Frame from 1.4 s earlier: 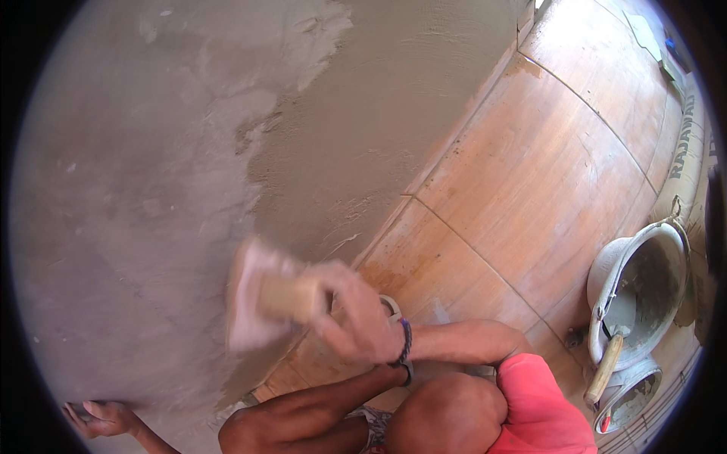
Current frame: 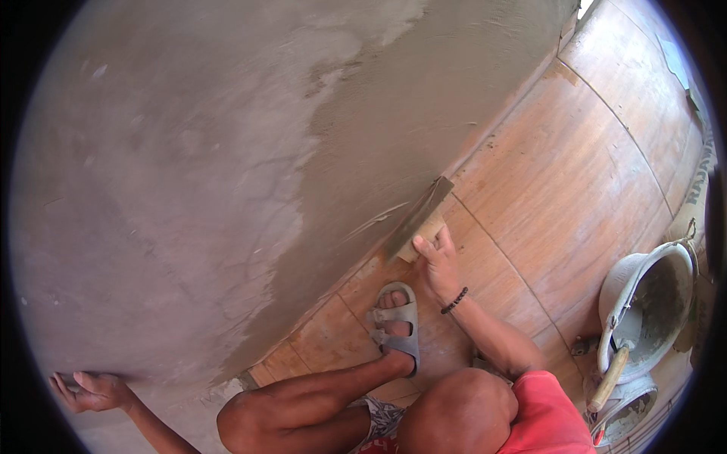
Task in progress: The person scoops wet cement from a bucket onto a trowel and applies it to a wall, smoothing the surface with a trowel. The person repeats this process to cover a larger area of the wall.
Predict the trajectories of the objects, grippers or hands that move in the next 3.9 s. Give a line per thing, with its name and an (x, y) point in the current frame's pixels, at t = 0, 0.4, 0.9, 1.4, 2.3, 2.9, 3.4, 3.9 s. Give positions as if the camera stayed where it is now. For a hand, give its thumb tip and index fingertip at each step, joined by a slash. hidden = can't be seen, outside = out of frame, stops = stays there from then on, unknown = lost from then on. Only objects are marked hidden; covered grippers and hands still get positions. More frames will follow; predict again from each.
rectangular plastering trowel with wooden handle: (420, 221) (273, 316) (501, 158) (304, 262) (591, 108) (590, 41) (570, 21) (596, 20)
right hand: (420, 236)/(423, 217) (307, 326)/(303, 292) (499, 174)/(504, 151) (338, 282)/(339, 237) (599, 128)/(588, 103) (600, 53)/(590, 39) (577, 25)/(582, 28) (600, 28)/(606, 28)

